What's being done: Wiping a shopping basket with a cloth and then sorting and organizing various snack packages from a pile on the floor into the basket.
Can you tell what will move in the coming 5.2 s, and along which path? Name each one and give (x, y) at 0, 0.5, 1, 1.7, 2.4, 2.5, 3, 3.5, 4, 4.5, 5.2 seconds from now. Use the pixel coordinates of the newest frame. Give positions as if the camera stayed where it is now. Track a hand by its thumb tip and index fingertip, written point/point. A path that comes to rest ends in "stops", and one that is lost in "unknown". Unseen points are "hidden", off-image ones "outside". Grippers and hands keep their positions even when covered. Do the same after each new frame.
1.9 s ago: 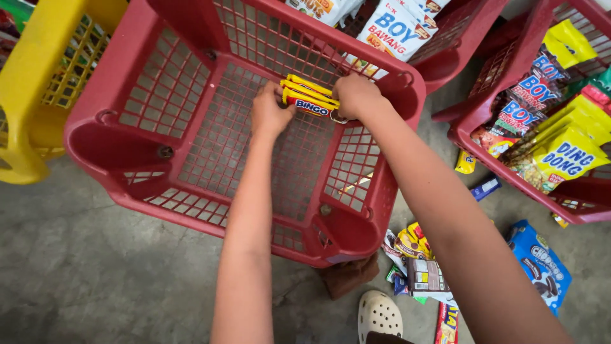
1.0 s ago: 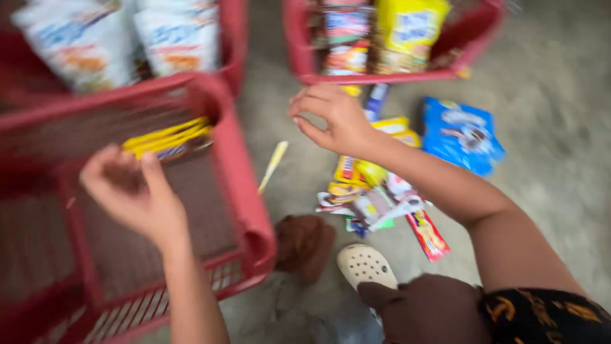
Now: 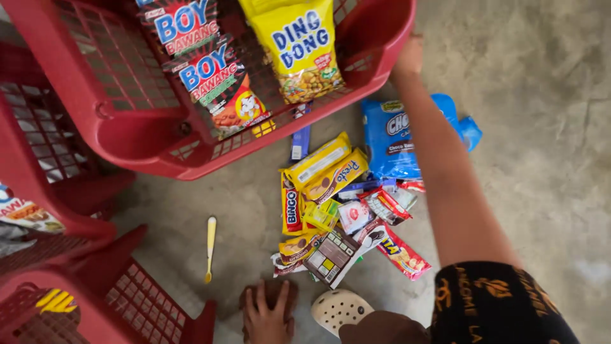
brown cloth: (269, 298) (260, 308) (265, 322) (249, 319) outside outside outside outside outside outside outside
yellow Presto chocolate cookie pack: hidden hidden hidden (322, 186) (174, 339) outside (200, 314) (195, 321) (203, 333) (225, 314) (218, 334)
yellow Presto pack with white seam: (354, 117) (302, 215) (280, 219) stops
yellow Presto cookie pack: (264, 127) (264, 127) (250, 166) outside stops
left hand: (290, 321)/(287, 283) (272, 319)/(258, 288) (280, 330)/(253, 302) (224, 326)/(233, 301) outside outside outside outside outside outside/(202, 312) outside
right hand: (389, 36)/(406, 24) (327, 239)/(319, 227) (264, 198)/(260, 178) (322, 204)/(318, 187) (180, 338)/(171, 334) outside/(183, 311) (212, 320)/(193, 306) (203, 320)/(176, 285) (204, 335)/(180, 286) (219, 297)/(193, 272) (220, 338)/(210, 321)

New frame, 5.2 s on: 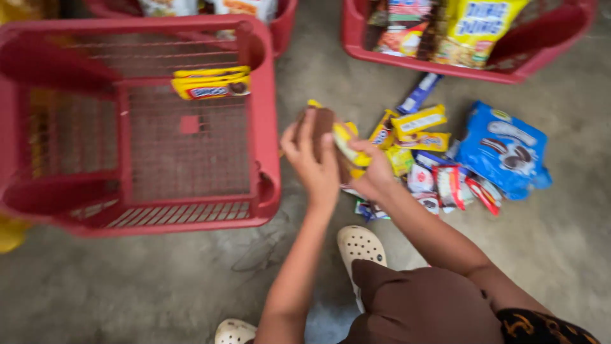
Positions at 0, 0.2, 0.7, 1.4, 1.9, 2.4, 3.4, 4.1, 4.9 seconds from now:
brown cloth: (323, 139) (379, 165) (382, 166) (354, 145) (355, 149) (353, 149) (328, 160) (357, 161) (331, 190)
yellow Presto chocolate cookie pack: (344, 141) (354, 116) (364, 109) (359, 126) (373, 140) (369, 139) (378, 112) (383, 105) (283, 26)
left hand: (330, 135)/(312, 113) (393, 178)/(383, 148) (401, 175)/(391, 144) (370, 141)/(357, 117) (375, 141)/(360, 115) (368, 143)/(357, 118) (354, 146)/(330, 127) (382, 164)/(373, 138) (193, 83)/(186, 43)
right hand: (351, 141)/(339, 133) (379, 100)/(349, 116) (386, 115)/(374, 108) (377, 145)/(358, 106) (375, 121)/(366, 91) (371, 120)/(363, 93) (381, 113)/(364, 91) (386, 105)/(377, 84) (272, 45)/outside

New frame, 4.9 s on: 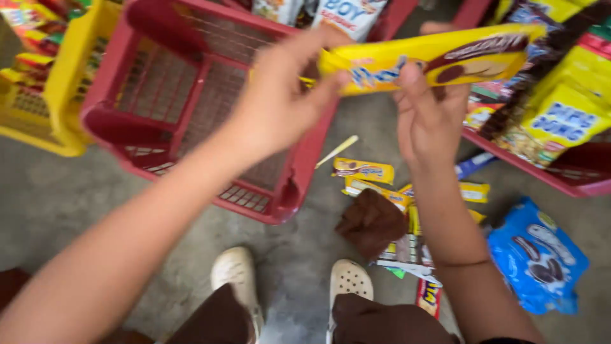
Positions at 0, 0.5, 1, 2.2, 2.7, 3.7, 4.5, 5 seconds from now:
brown cloth: (372, 224) (372, 224) (372, 224) (372, 224) (372, 224) (397, 203) (422, 120) (410, 106)
yellow Presto chocolate cookie pack: (428, 62) (269, 74) (288, 92) (287, 91) (282, 81) (284, 72) stops
yellow Presto chocolate cookie pack: hidden hidden hidden hidden hidden (470, 186) (427, 149) (417, 150)
left hand: (333, 84)/(350, 52) (226, 73)/(235, 56) (256, 85)/(262, 72) (261, 86)/(254, 65) (262, 88)/(248, 50) (411, 224)/(402, 181) (428, 121)/(426, 89) (423, 105)/(425, 77)
right hand: (407, 74)/(433, 33) (302, 75)/(302, 65) (314, 78)/(317, 80) (320, 88)/(319, 76) (303, 67)/(311, 58) (472, 205)/(489, 180) (441, 137)/(412, 130) (434, 139)/(418, 124)

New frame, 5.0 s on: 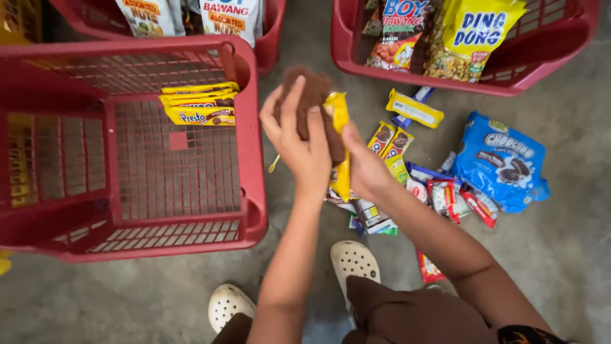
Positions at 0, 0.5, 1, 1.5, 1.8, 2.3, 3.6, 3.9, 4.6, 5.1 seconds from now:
brown cloth: (310, 110) (307, 117) (313, 117) (310, 109) (323, 126) (306, 120) (295, 107) (302, 110) (326, 137) (305, 127)
yellow Presto chocolate cookie pack: (338, 145) (338, 148) (342, 145) (341, 149) (350, 149) (340, 158) (328, 110) (331, 109) (336, 108) (337, 153)
left hand: (318, 107)/(305, 82) (318, 111)/(299, 85) (325, 116)/(308, 80) (323, 107)/(308, 72) (338, 130)/(324, 96) (322, 121)/(308, 88) (315, 118)/(300, 94) (320, 119)/(304, 103) (332, 136)/(316, 123) (325, 130)/(310, 100)
right hand: (350, 128)/(331, 117) (355, 122)/(325, 120) (352, 118)/(323, 108) (352, 120)/(320, 111) (360, 110)/(335, 83) (353, 122)/(317, 118) (340, 99)/(317, 77) unknown

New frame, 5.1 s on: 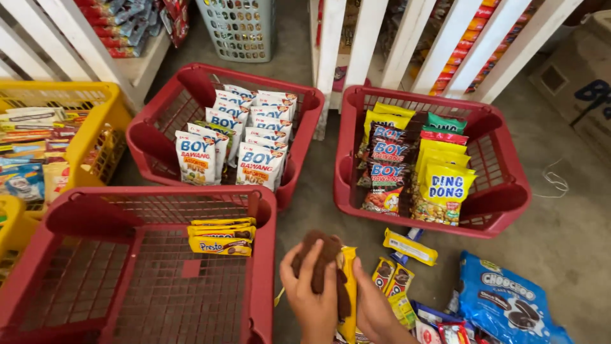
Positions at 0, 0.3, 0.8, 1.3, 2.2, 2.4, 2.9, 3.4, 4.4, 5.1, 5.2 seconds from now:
brown cloth: (321, 268) (347, 281) (334, 265) (336, 263) (352, 289) (331, 283) (340, 290) (337, 257) (358, 291) (351, 265) (364, 284)
yellow Presto chocolate cookie pack: (347, 291) (355, 252) (358, 288) (364, 275) (382, 253) (377, 262) (352, 252) (361, 282) (385, 250) (367, 278) (365, 259)
left hand: (337, 271)/(325, 248) (359, 292)/(351, 265) (349, 269)/(341, 246) (351, 268)/(344, 247) (367, 298)/(364, 280) (343, 285)/(336, 269) (358, 292)/(336, 273) (356, 261)/(346, 242) (379, 304)/(375, 284) (365, 276)/(362, 259) (376, 293)/(374, 277)
right hand: (356, 263)/(329, 251) (362, 258)/(342, 238) (363, 259)/(340, 247) (365, 251)/(345, 238) (408, 235)/(387, 214) (410, 235)/(385, 216) (388, 243)/(377, 228) (369, 272)/(347, 273) (403, 241)/(374, 229) (379, 264)/(352, 266) (380, 255)/(348, 258)

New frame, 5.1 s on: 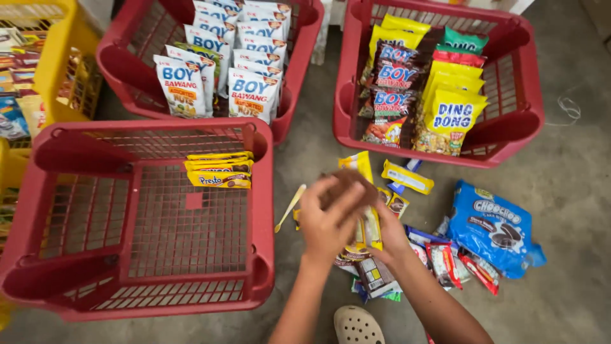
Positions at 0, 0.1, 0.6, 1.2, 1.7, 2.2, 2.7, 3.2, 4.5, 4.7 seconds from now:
brown cloth: (349, 194) (362, 212) (351, 201) (342, 195) (361, 198) (346, 192) (350, 222) (342, 217) (335, 213) (355, 234)
yellow Presto chocolate cookie pack: (365, 205) (364, 187) (374, 220) (371, 221) (372, 220) (372, 220) (399, 190) (398, 191) (395, 200) (394, 199)
left hand: (364, 204)/(361, 188) (374, 221)/(374, 207) (367, 208)/(361, 190) (363, 201)/(356, 183) (377, 206)/(370, 187) (367, 202)/(358, 183) (370, 229)/(364, 210) (365, 230)/(346, 204) (344, 204)/(333, 193) (349, 214)/(342, 202)
right hand: (378, 192)/(350, 194) (380, 183)/(346, 186) (374, 196)/(369, 172) (369, 206)/(363, 183) (370, 206)/(364, 175) (370, 207)/(366, 178) (413, 179)/(414, 146) (421, 175)/(421, 143) (400, 195)/(389, 169) (402, 192)/(391, 166)

